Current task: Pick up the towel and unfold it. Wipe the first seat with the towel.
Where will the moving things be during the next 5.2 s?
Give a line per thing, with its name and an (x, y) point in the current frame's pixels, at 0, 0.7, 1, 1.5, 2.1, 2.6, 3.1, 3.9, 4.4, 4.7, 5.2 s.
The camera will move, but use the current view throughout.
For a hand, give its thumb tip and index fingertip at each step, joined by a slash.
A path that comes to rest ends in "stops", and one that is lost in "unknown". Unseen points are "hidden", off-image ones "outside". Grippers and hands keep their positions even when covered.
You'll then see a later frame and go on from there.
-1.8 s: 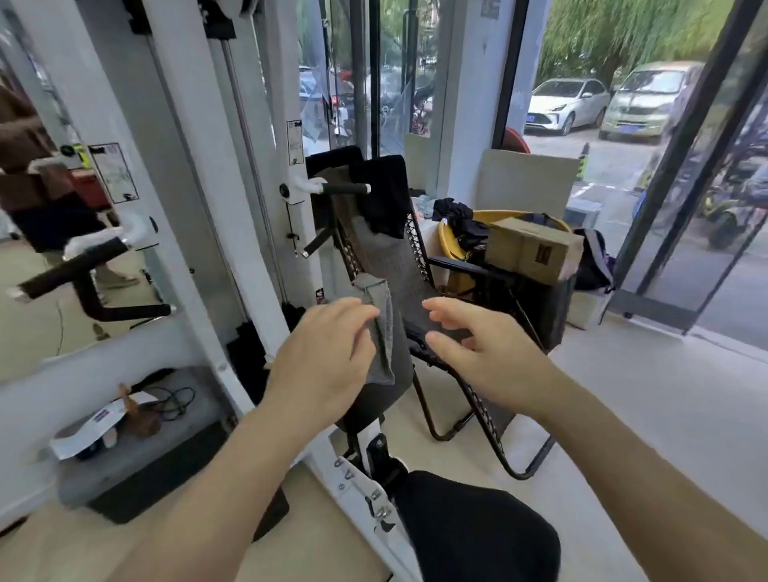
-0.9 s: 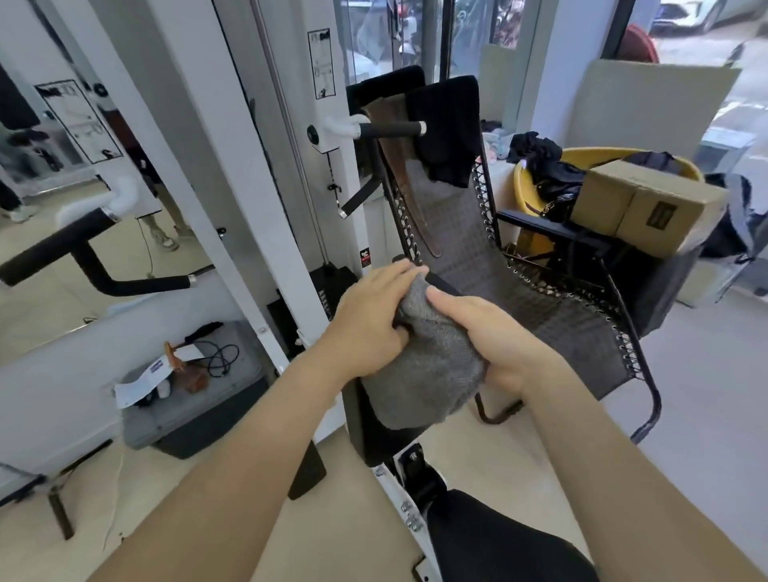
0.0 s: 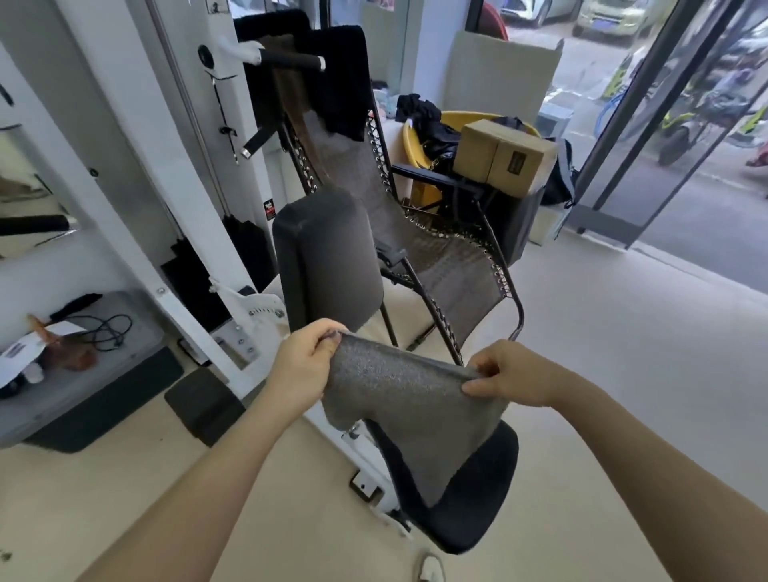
gray towel: (414, 408) (425, 391) (430, 438) (424, 432) (402, 426) (453, 483) (440, 449) (457, 483) (415, 468) (388, 453) (439, 483)
left hand: (335, 330)/(353, 339) (379, 451)/(393, 442) (406, 457)/(399, 443) (407, 440)/(388, 424) (387, 410)/(370, 393) (456, 493)/(440, 461) (441, 454)/(428, 430) (468, 491)/(446, 455) (387, 464)/(391, 465) unknown
right hand: (462, 387)/(471, 395) (497, 382)/(489, 386) (453, 424)/(439, 411) (401, 425)/(391, 400) (386, 403)/(376, 385) (450, 486)/(433, 456) (437, 448)/(427, 418) (451, 476)/(437, 446) (398, 475)/(385, 451) (375, 445)/(378, 449) (431, 494)/(419, 465)

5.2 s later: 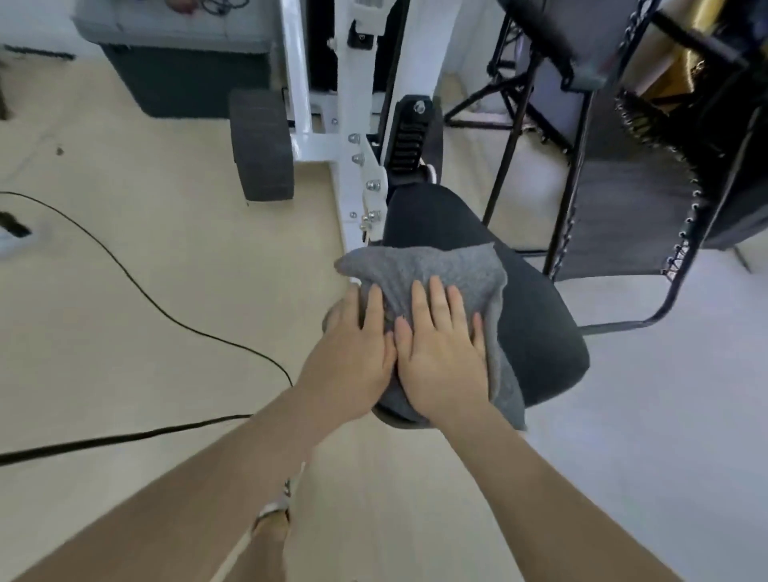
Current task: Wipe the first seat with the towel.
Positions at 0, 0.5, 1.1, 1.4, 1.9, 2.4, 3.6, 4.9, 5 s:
gray towel: (426, 324) (447, 299) (444, 227) (465, 239) (473, 264) (477, 254) (505, 331) (513, 361) (501, 364)
left hand: (386, 334)/(369, 301) (420, 277)/(414, 243) (435, 193)/(425, 194) (445, 193)/(434, 193) (445, 256)/(449, 229) (489, 217)/(458, 231) (489, 318)/(497, 316) (519, 426)/(500, 416) (494, 428)/(488, 427)
right hand: (405, 320)/(418, 283) (431, 284)/(435, 251) (444, 191)/(450, 201) (460, 202)/(467, 218) (454, 276)/(481, 263) (495, 230)/(483, 252) (492, 330)/(494, 349) (498, 408)/(510, 391) (475, 406)/(490, 400)

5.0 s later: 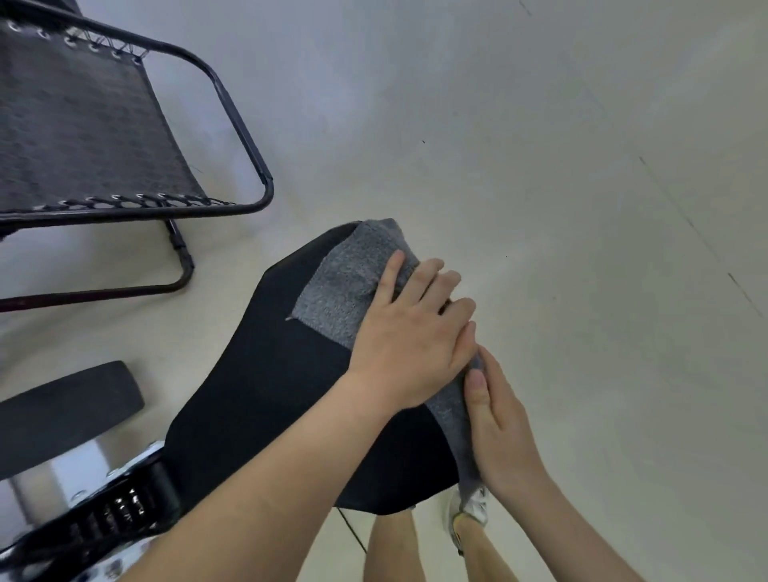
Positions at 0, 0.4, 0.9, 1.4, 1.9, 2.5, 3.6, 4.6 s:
gray towel: (396, 324) (400, 305) (326, 260) (373, 262) (392, 324) (304, 274) (267, 351) (352, 326)
left hand: (466, 322)/(455, 313) (422, 243)/(405, 259) (301, 221)/(301, 244) (349, 203)/(354, 233) (451, 303)/(446, 268) (280, 266)/(283, 261) (244, 386)/(227, 354) (309, 212)/(323, 235)
right hand: (465, 360)/(447, 339) (421, 285)/(405, 266) (325, 216)/(344, 219) (380, 260)/(408, 225) (447, 360)/(460, 317) (296, 267)/(308, 229) (282, 396)/(270, 334) (324, 231)/(348, 223)

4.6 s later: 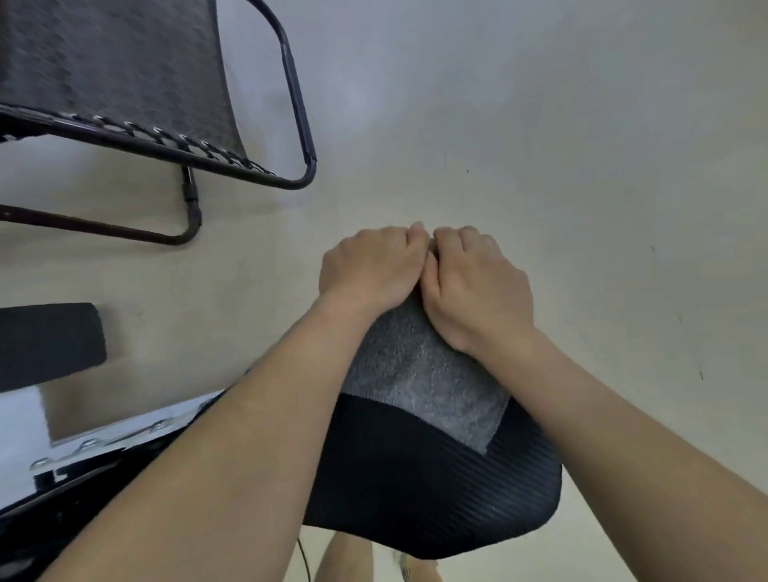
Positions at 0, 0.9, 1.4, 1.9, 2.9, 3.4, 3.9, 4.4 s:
gray towel: (420, 354) (418, 313) (438, 423) (443, 342) (310, 422) (324, 439) (320, 468) (431, 501)
left hand: (411, 225)/(404, 249) (404, 258)/(401, 248) (510, 514)/(487, 436) (511, 308)/(508, 272) (235, 482)/(172, 466) (247, 484)/(219, 473) (246, 540)/(188, 533) (409, 502)/(402, 498)
right hand: (429, 252)/(443, 248) (432, 247)/(440, 231) (532, 514)/(550, 440) (528, 292)/(485, 299) (247, 480)/(225, 422) (291, 525)/(251, 463) (306, 502)/(245, 481) (429, 547)/(423, 510)

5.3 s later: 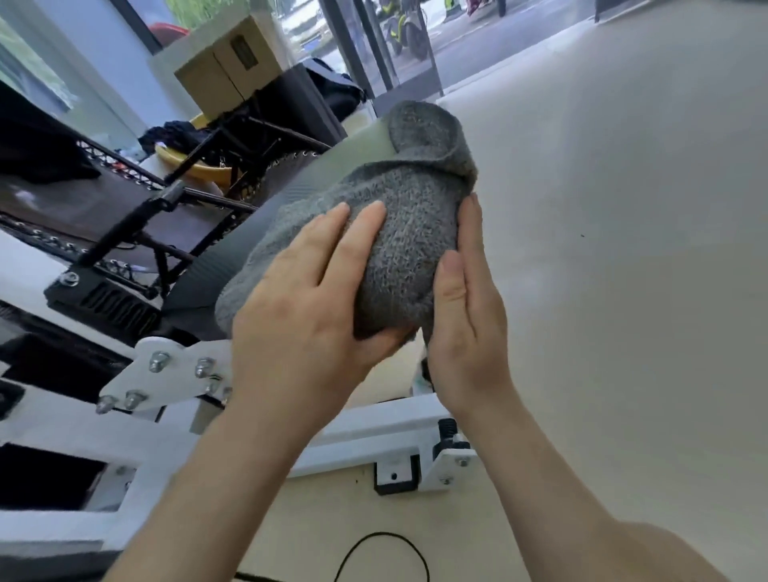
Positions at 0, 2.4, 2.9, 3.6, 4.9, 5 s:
gray towel: (384, 234) (367, 282) (323, 261) (396, 203) (399, 189) (396, 188)
left hand: (411, 315)/(372, 203) (317, 272)/(330, 240) (168, 289)/(199, 273) (351, 159)/(363, 155) (366, 146)/(370, 183) (371, 145)/(374, 181)
right hand: (448, 256)/(469, 202) (361, 202)/(368, 168) (205, 344)/(200, 256) (323, 154)/(344, 149) (370, 122)/(373, 142) (381, 119)/(375, 136)

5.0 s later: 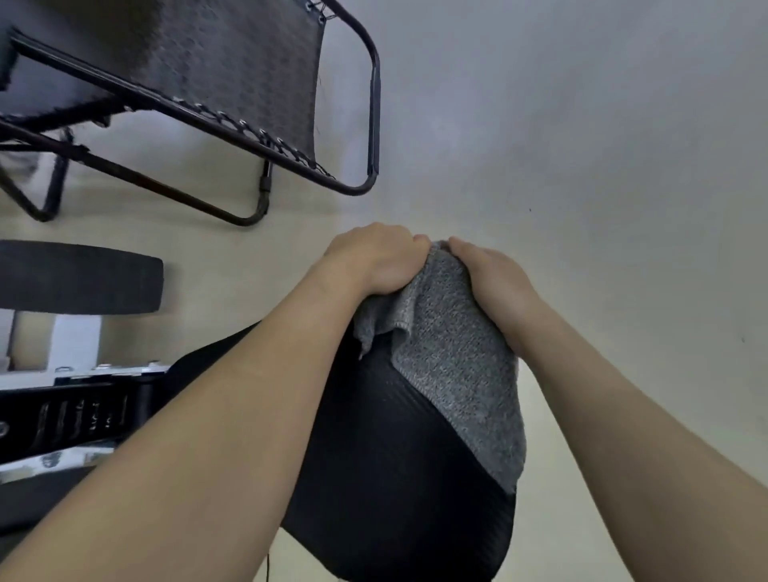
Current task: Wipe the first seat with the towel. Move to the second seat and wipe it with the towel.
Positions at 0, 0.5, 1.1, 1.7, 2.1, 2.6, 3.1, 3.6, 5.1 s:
gray towel: (444, 342) (471, 425) outside outside outside hidden hidden hidden hidden
left hand: (416, 231)/(399, 250) (498, 351)/(485, 284) outside/(443, 554) outside outside unknown
right hand: (449, 237)/(437, 265) (524, 384)/(484, 384) outside outside outside unknown

